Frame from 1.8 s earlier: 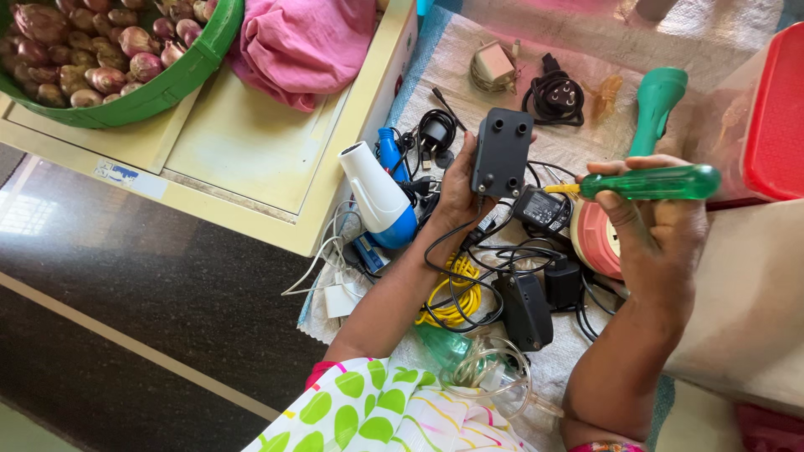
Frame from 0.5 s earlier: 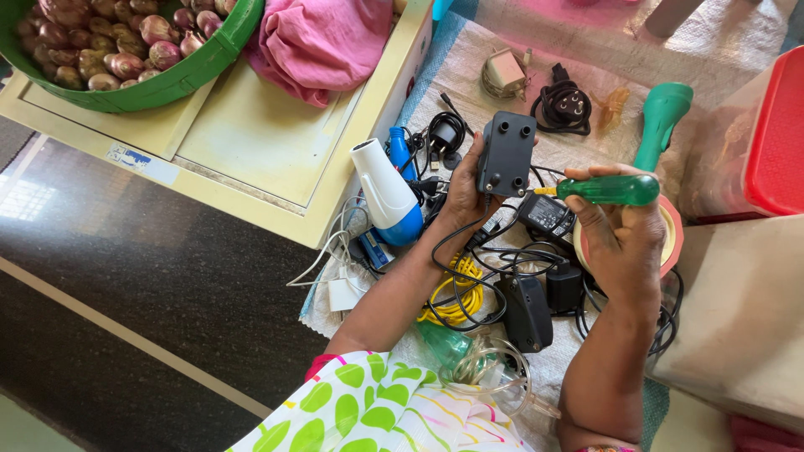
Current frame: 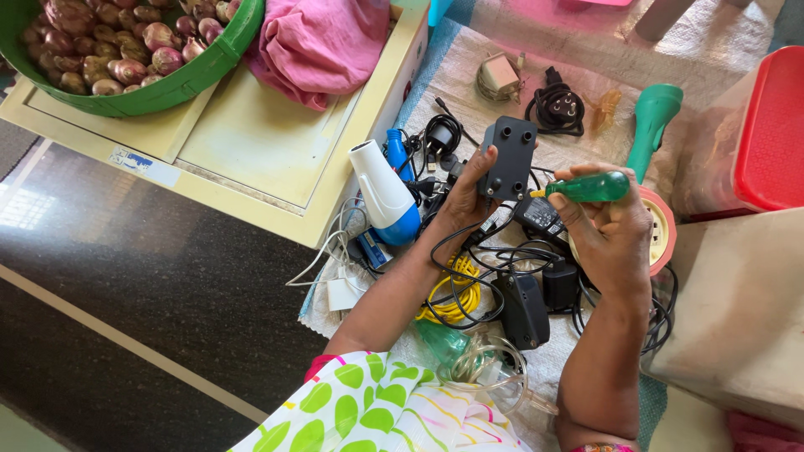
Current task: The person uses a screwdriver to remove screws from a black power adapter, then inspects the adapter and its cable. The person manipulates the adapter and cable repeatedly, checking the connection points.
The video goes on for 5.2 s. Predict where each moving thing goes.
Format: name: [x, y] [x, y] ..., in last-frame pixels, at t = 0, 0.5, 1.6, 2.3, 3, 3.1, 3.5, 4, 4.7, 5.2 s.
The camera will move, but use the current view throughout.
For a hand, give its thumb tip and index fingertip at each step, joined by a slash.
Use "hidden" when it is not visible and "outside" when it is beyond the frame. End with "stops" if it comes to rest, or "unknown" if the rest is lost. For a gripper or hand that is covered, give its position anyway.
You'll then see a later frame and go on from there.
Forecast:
green-handled screwdriver: [582, 188] [596, 186] [589, 185] [600, 189] [587, 193] [587, 194] [581, 211] [588, 198] [608, 197] [591, 196]
right hand: [557, 198]/[578, 170] [566, 193]/[631, 142] [564, 192]/[596, 169] [574, 196]/[609, 176] [551, 197]/[591, 176] [551, 198]/[589, 175] [552, 216]/[574, 178] [557, 204]/[587, 178] [573, 199]/[613, 186] [559, 202]/[594, 173]

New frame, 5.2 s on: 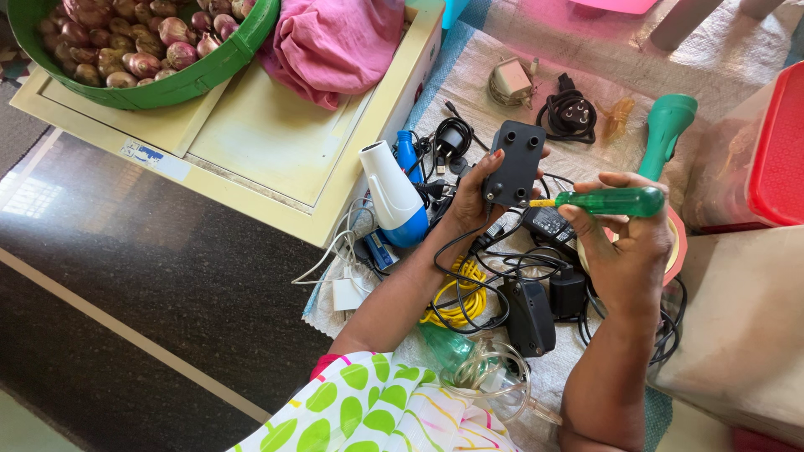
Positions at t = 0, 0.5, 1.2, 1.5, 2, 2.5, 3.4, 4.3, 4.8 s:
black power adapter with cable: [514, 164] [513, 163] [515, 162] [515, 163] [516, 163] [518, 168] [533, 173] [517, 162] [517, 161]
green-handled screwdriver: [602, 202] [595, 203] [602, 207] [600, 210] [596, 213] [614, 205] [648, 218] [560, 176] [670, 195]
left hand: [498, 152]/[532, 142] [492, 150]/[532, 145] [495, 149]/[531, 142] [495, 149]/[531, 142] [496, 150]/[531, 143] [495, 150]/[537, 147] [512, 154]/[540, 151] [500, 152]/[506, 124] [488, 142]/[527, 139]
right hand: [569, 207]/[606, 179] [558, 210]/[576, 187] [561, 205]/[575, 191] [557, 208]/[573, 191] [561, 216]/[584, 191] [564, 202]/[589, 204] [596, 209]/[617, 208] [529, 195]/[533, 184] [630, 202]/[734, 170]

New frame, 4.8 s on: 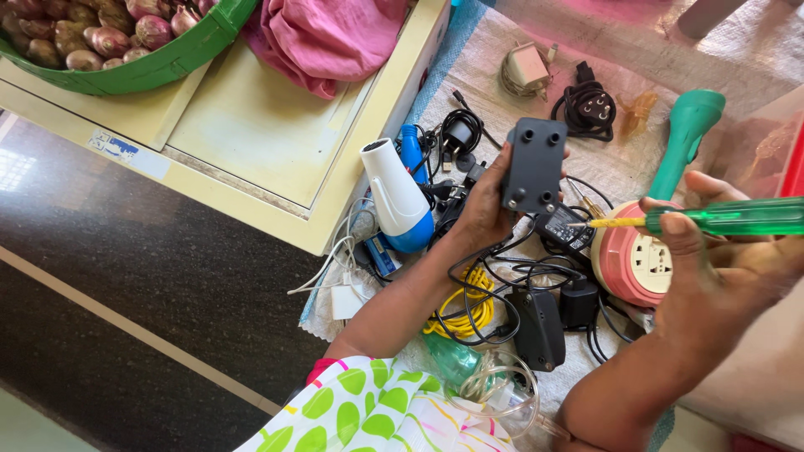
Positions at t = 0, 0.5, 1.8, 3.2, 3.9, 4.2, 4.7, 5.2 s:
black power adapter with cable: [534, 166] [535, 163] [534, 169] [531, 139] [527, 144] [532, 145] stops
green-handled screwdriver: [710, 220] [671, 207] [646, 223] [751, 256] [686, 234] [679, 235] [659, 230] [657, 229]
left hand: [504, 144]/[545, 141] [503, 140]/[552, 141] [511, 146]/[551, 149] [497, 110]/[553, 111] [487, 116]/[549, 115] [495, 117]/[554, 120] [500, 118]/[555, 119] [503, 119]/[556, 121]
right hand: [664, 225]/[786, 198] [624, 212]/[775, 188] [599, 222]/[642, 188] [686, 250]/outside [635, 230]/outside [630, 231]/[795, 239] [617, 228]/[766, 219] [613, 221]/[759, 213]

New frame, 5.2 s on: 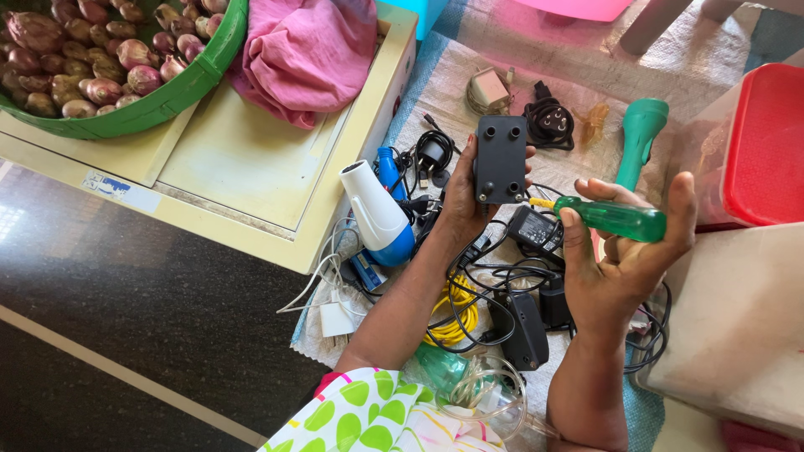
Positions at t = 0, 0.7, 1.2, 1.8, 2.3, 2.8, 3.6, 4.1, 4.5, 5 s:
green-handled screwdriver: [602, 216] [615, 210] [611, 212] [615, 210] [615, 211] [611, 212] [611, 207] [611, 214] [601, 214] [618, 215]
left hand: [469, 136]/[516, 135] [468, 139]/[511, 132] [464, 138]/[509, 128] [467, 139]/[513, 130] [474, 145]/[513, 132] [473, 143]/[514, 133] [481, 145]/[517, 135] [492, 151]/[515, 133] [484, 150]/[512, 134] [484, 151]/[513, 134]
right hand: [567, 214]/[677, 194] [592, 221]/[698, 197] [581, 217]/[687, 182] [581, 214]/[689, 182] [581, 213]/[691, 183] [579, 215]/[688, 186] [577, 209]/[696, 182] [596, 221]/[669, 190] [587, 223]/[645, 202] [588, 217]/[678, 183]

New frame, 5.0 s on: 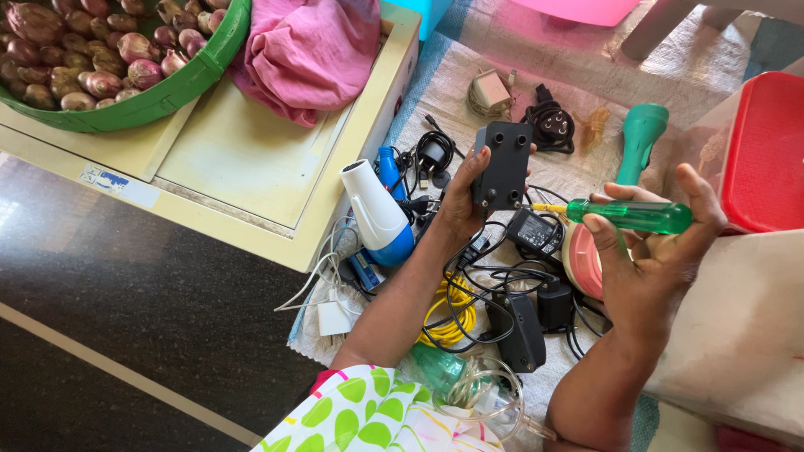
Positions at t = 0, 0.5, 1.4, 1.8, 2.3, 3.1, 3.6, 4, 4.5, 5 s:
black power adapter with cable: [502, 166] [507, 168] [514, 177] [521, 185] [519, 182] [500, 167] [500, 168] [479, 157] [488, 156] [487, 158]
green-handled screwdriver: [618, 215] [636, 215] [637, 217] [638, 218] [644, 212] [621, 221] [614, 220] [629, 221] [608, 215] [617, 215]
left hand: [485, 149]/[514, 133] [487, 151]/[520, 138] [493, 155]/[532, 140] [502, 162]/[534, 132] [499, 157]/[540, 146] [471, 144]/[523, 142] [473, 143]/[520, 144] [446, 140]/[499, 132] [455, 138]/[505, 130] [454, 138]/[509, 135]
right hand: [588, 217]/[678, 184] [611, 222]/[714, 194] [614, 222]/[704, 215] [613, 218]/[697, 224] [619, 214]/[724, 204] [598, 224]/[685, 218] [592, 224]/[678, 217] [603, 224]/[701, 222] [587, 214]/[675, 219] [593, 215]/[685, 217]

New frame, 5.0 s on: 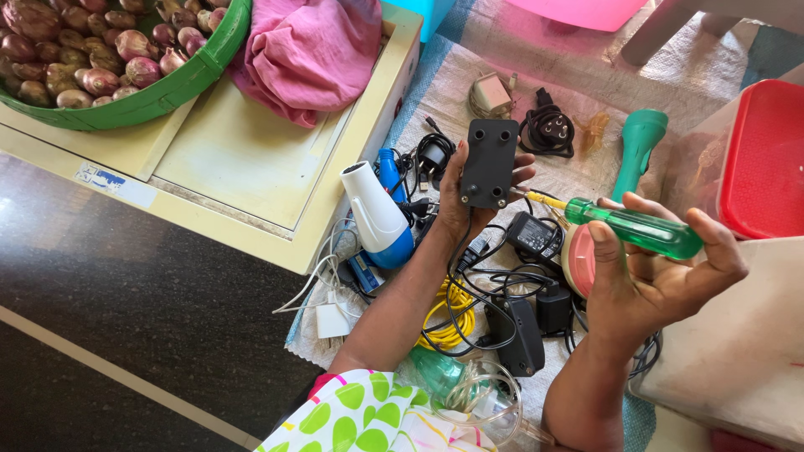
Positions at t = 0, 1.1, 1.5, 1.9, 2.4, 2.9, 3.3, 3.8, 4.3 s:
black power adapter with cable: [489, 163] [502, 168] [506, 167] [508, 168] [510, 168] [510, 169] [504, 169] [520, 180] [518, 182]
green-handled screwdriver: [621, 223] [607, 229] [603, 227] [598, 221] [622, 221] [622, 221] [616, 222] [602, 216] [635, 221]
left hand: [455, 144]/[511, 141] [473, 145]/[520, 145] [478, 145]/[521, 145] [482, 143]/[519, 145] [482, 143]/[523, 147] [483, 142]/[525, 149] [475, 142]/[525, 151] [494, 151]/[520, 154] [492, 148]/[516, 153]
right hand: [596, 223]/[689, 227] [584, 234]/[664, 226] [582, 229]/[656, 218] [578, 226]/[648, 208] [602, 225]/[690, 215] [600, 226]/[685, 218] [596, 230]/[677, 221] [583, 220]/[655, 218] [615, 226]/[696, 231]

